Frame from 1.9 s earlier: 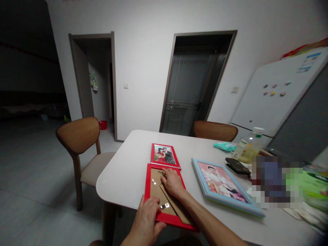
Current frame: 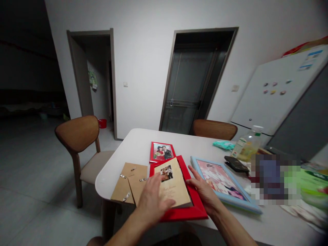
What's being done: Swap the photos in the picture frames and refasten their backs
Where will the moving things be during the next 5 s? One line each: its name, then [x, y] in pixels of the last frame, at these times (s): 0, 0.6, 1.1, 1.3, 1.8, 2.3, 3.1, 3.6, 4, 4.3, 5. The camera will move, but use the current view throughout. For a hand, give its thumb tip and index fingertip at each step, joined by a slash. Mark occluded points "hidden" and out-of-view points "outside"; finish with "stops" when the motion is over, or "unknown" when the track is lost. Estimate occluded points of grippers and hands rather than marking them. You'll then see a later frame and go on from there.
red picture frame: [175, 189] [173, 193] [173, 192] [173, 192] [173, 192] [173, 192] [173, 192] [173, 192] [170, 191] stops
brown frame backing board: [132, 183] [132, 183] [132, 183] [132, 183] [132, 183] [132, 183] [133, 185] [159, 188] [173, 192] stops
purple wedding photo: [172, 183] [143, 184] [148, 187] [145, 184] [165, 184] [173, 190] [173, 192] [173, 192] hidden hidden hidden
left hand: [168, 199]/[163, 176] [130, 191]/[130, 179] [143, 205]/[143, 188] [150, 207]/[153, 185] [160, 188]/[155, 174] [164, 222]/[165, 202] [116, 204]/[122, 187] [152, 210]/[154, 193] [166, 211]/[166, 209] [168, 228]/[166, 211] [166, 225]/[165, 205]
right hand: [186, 180]/[188, 167] [188, 187]/[186, 179] [168, 185]/[167, 174] [156, 181]/[158, 166] [177, 181]/[179, 172] [183, 181]/[176, 170] [137, 199]/[139, 188] [177, 205]/[167, 189] [183, 208]/[175, 197] [177, 208]/[169, 199] [179, 188]/[176, 187]

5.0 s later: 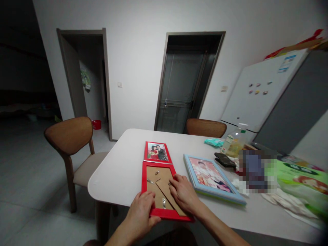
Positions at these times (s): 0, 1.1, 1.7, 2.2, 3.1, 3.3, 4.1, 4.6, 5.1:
red picture frame: [162, 189] [163, 189] [162, 188] [162, 191] [213, 170] [215, 173] stops
red picture frame: [157, 152] [157, 152] [157, 152] [157, 152] [157, 152] [157, 152] [157, 163] [156, 184] [143, 173]
photo of couple in red dress and dark suit: [157, 152] [157, 152] [157, 152] [157, 152] [157, 152] [157, 152] [157, 162] [156, 183] hidden
left hand: [159, 221]/[158, 203] [159, 222]/[157, 197] [157, 221]/[155, 197] [160, 223]/[162, 201] [201, 183]/[198, 167] [202, 190]/[201, 172] [159, 195]/[157, 175] [164, 210]/[169, 198] [142, 182]/[128, 167]
right hand: [171, 185]/[169, 184] [157, 176]/[154, 172] [156, 167]/[158, 167] [174, 167]/[173, 170] [223, 170]/[218, 166] [227, 171]/[223, 169] [160, 178]/[156, 173] [183, 185]/[180, 180] [160, 178]/[156, 171]

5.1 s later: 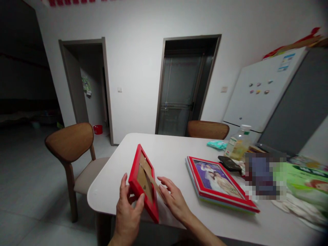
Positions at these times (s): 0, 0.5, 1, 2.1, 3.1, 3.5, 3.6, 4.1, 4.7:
red picture frame: [143, 182] [149, 188] [151, 191] [151, 191] [156, 191] [162, 195] [162, 195] [162, 191] [162, 190]
brown frame backing board: [146, 180] [145, 187] [147, 190] [148, 191] [152, 191] [155, 186] [150, 185] [122, 188] [113, 191]
left hand: [141, 193]/[127, 176] [136, 210]/[129, 194] [139, 216]/[138, 199] [144, 219]/[144, 213] [149, 221]/[150, 211] [152, 207]/[147, 187] [145, 196]/[144, 182] [112, 189]/[114, 182] [169, 205]/[169, 187]
right hand: [161, 187]/[157, 179] [159, 204]/[155, 195] [157, 206]/[151, 199] [147, 175]/[146, 175] [160, 196]/[159, 188] [165, 191]/[162, 183] [162, 190]/[159, 181] [178, 191]/[177, 179] [171, 182]/[174, 168]

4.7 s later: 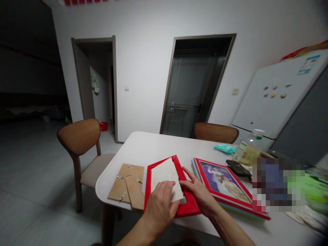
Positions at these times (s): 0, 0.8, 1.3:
red picture frame: [169, 187] [170, 193] [171, 194]
photo of couple in red dress and dark suit: [167, 182] [145, 188] [144, 186]
left hand: [177, 202]/[178, 184] [128, 199]/[130, 188] [142, 210]/[149, 191]
right hand: [180, 180]/[182, 167] [186, 193]/[184, 184] [155, 184]/[156, 171]

